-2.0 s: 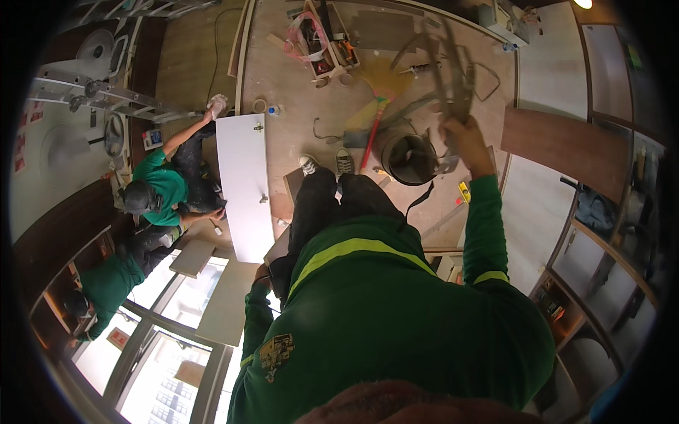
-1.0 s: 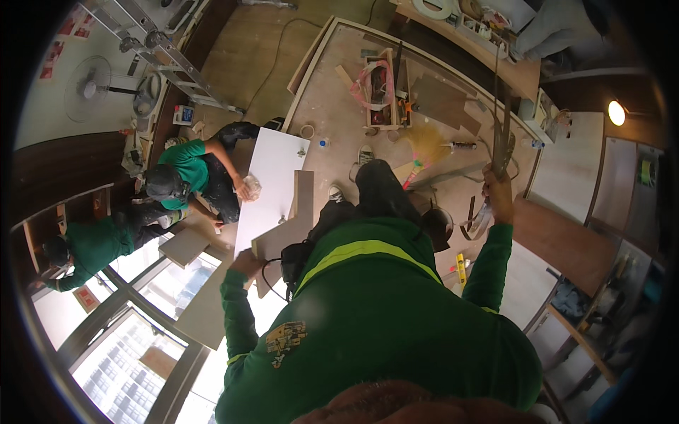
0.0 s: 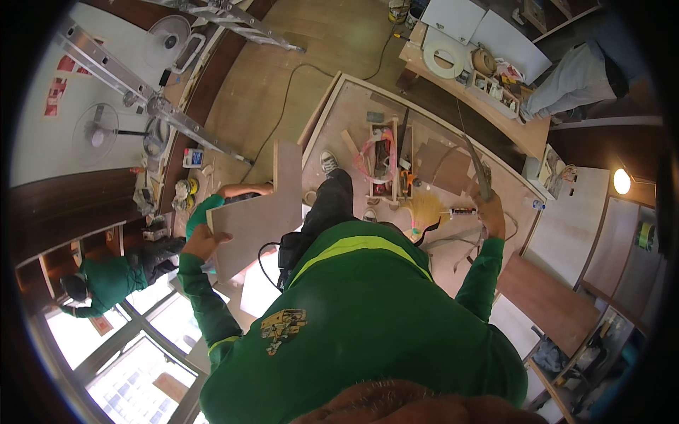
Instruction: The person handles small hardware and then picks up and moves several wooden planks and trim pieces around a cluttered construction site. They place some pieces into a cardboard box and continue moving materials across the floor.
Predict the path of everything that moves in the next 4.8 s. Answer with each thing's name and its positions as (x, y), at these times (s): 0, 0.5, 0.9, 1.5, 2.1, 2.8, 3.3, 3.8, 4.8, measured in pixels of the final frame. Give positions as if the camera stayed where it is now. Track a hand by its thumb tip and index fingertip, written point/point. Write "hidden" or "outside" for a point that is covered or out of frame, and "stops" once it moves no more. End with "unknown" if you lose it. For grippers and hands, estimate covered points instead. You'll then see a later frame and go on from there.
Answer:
bundle of brown edge trim strips: (481, 175) (462, 116) (441, 98) (414, 52) (394, 39) outside outside outside outside
notched plywood board: (260, 217) (246, 146) (244, 95) (275, 15) (292, 18) (268, 21) (282, 14) outside outside
left hand: (227, 236)/(224, 234) (220, 155)/(206, 158) (220, 96)/(205, 102) (247, 6)/(234, 8) (278, 9)/(271, 10) (263, 21)/(256, 25) (277, 16)/(272, 19) outside outside
right hand: (477, 194)/(477, 196) (458, 142)/(461, 146) (439, 115)/(445, 118) (417, 68)/(423, 72) (394, 50)/(404, 51) outside/(361, 1) outside outside outside

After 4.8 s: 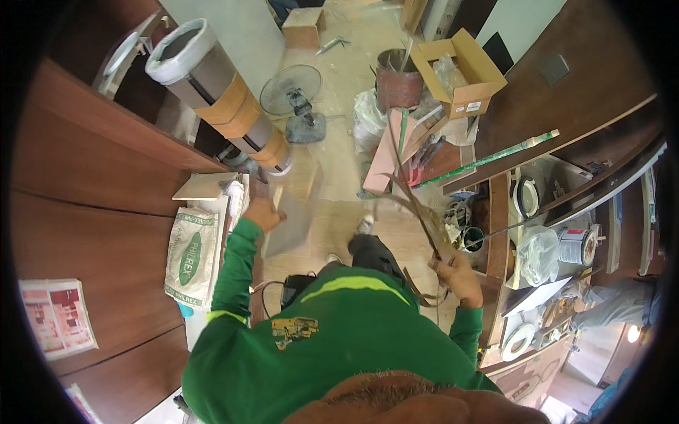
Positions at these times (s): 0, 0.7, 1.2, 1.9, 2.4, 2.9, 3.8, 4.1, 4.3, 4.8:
bundle of brown edge trim strips: (433, 231) (503, 126) (532, 110) (475, 154) (505, 88) (468, 71) (433, 3) (457, 37) (482, 79) (461, 95)
notched plywood board: (293, 215) (319, 104) (334, 122) hidden hidden hidden hidden (355, 116) stops
left hand: (285, 216)/(270, 216) (312, 87)/(299, 90) (328, 129)/(323, 130) (406, 85)/(417, 52) (469, 96)/(505, 117) (478, 75)/(475, 83) outside (444, 16)/(455, 7) (468, 58)/(482, 56) (450, 86)/(453, 88)
right hand: (432, 260)/(434, 258) (494, 139)/(496, 144) (505, 104)/(511, 122) (473, 169)/(489, 168) (499, 70)/(512, 77) (496, 35)/(540, 53) (467, 43)/(470, 46) (454, 57)/(456, 61) (479, 90)/(479, 86) (478, 94)/(464, 104)

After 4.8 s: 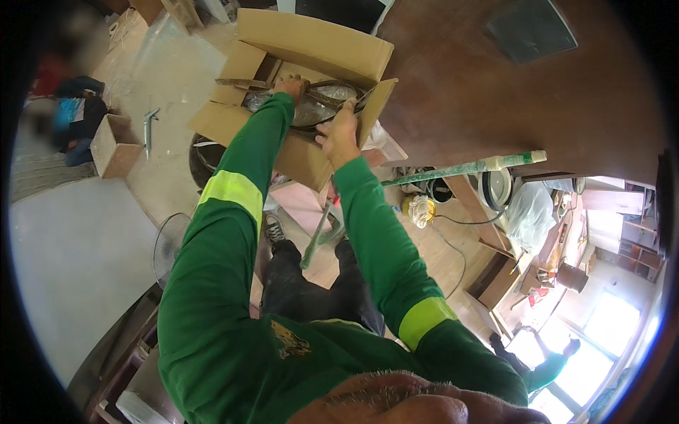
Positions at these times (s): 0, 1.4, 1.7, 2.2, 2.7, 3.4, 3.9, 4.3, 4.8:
bundle of brown edge trim strips: (324, 98) (302, 97) (309, 93) (306, 98) stops
notched plywood board: (249, 243) (249, 243) (249, 243) (249, 243) (242, 247) (172, 266) (121, 242) (100, 232) (100, 209)
left hand: (297, 86)/(302, 82) (217, 63)/(214, 48) (191, 76)/(194, 63) (192, 269)/(183, 257) (253, 269)/(245, 265) (148, 269)/(149, 267) (94, 243)/(101, 241) (68, 246)/(75, 244) (64, 216)/(71, 218)
right hand: (354, 97)/(340, 113) (304, 120)/(308, 116) (298, 115)/(308, 106) (266, 164)/(271, 143) (292, 207)/(298, 186) (398, 252)/(404, 236) (383, 279)/(390, 274) (340, 308)/(341, 307) (318, 274)/(316, 273)

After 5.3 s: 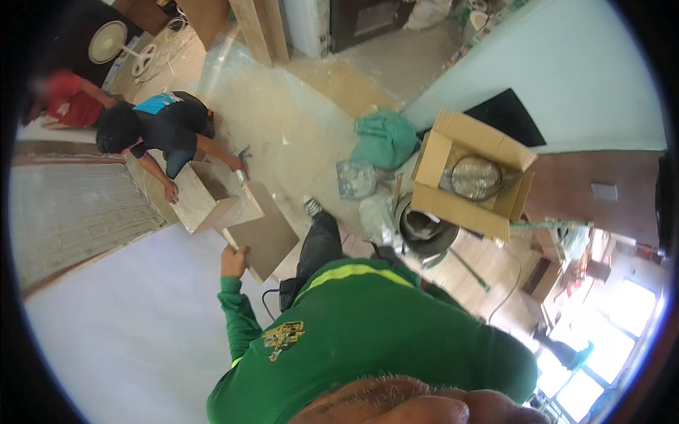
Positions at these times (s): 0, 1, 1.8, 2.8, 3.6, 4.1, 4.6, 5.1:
notched plywood board: (262, 235) (239, 151) (213, 65) (205, 38) hidden hidden hidden hidden
left hand: (245, 248)/(243, 249) (215, 155)/(212, 159) (197, 66)/(192, 74) (199, 26)/(194, 33) outside outside (258, 1)/(260, 5) outside/(260, 2)
right hand: (395, 253)/(392, 252) (366, 191)/(365, 192) (363, 84)/(359, 89) (337, 81)/(341, 82) (239, 87)/(243, 94) (219, 85)/(225, 89) (207, 111)/(213, 118) (198, 115)/(203, 122)

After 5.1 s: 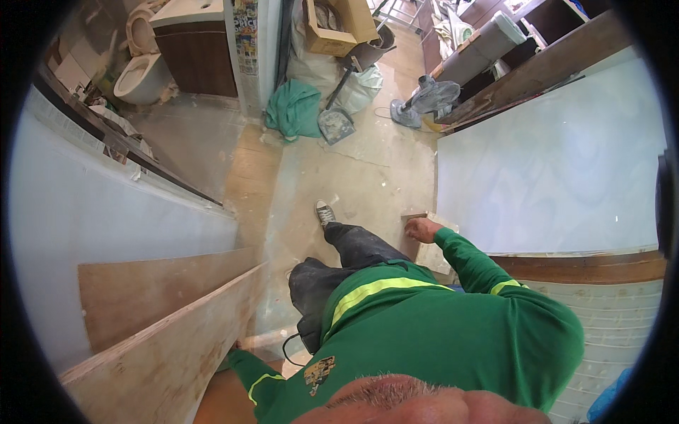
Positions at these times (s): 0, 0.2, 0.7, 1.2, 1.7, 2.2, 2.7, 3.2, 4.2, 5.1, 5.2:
left hand: (203, 321)/(204, 317) (202, 322)/(204, 318) (212, 334)/(213, 330) (254, 340)/(254, 338) (276, 245)/(273, 245) (341, 80)/(335, 76) (445, 37)/(445, 40) (467, 20)/(465, 23) outside outside (376, 0)/(368, 2)
right hand: (408, 234)/(407, 230) (408, 235)/(407, 231) (405, 227)/(402, 222) (576, 176)/(559, 152) (446, 123)/(436, 114) (435, 214)/(434, 215) (427, 164)/(426, 166) (453, 139)/(450, 138) (438, 76)/(435, 78) (436, 40)/(436, 43) (435, 36)/(435, 37)

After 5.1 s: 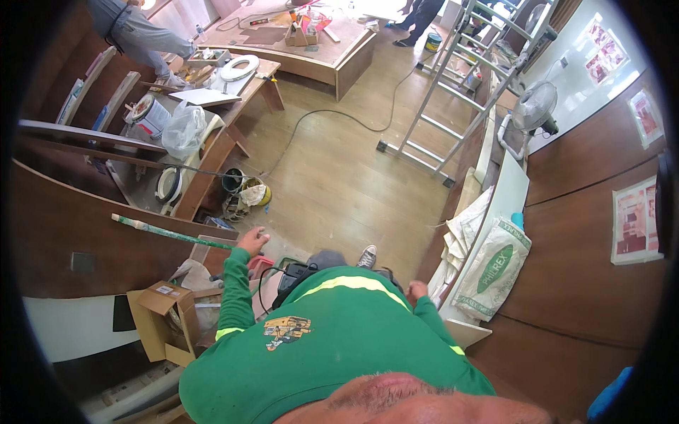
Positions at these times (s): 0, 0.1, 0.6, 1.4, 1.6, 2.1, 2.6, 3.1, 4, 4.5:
left hand: (264, 239)/(259, 231) (267, 242)/(262, 235) (296, 276)/(295, 277) (250, 158)/(250, 161) (268, 172)/(267, 173) (260, 114)/(257, 120) (251, 76)/(249, 82) (236, 54)/(234, 60) (228, 37)/(227, 43) (220, 35)/(220, 38)
right hand: (404, 284)/(402, 288) (410, 270)/(407, 274) (396, 234)/(396, 236) (371, 136)/(373, 139) (377, 143)/(379, 147) (372, 74)/(371, 75) (370, 99)/(372, 101) (330, 45)/(331, 48) (319, 54)/(320, 56) (280, 30)/(281, 33)

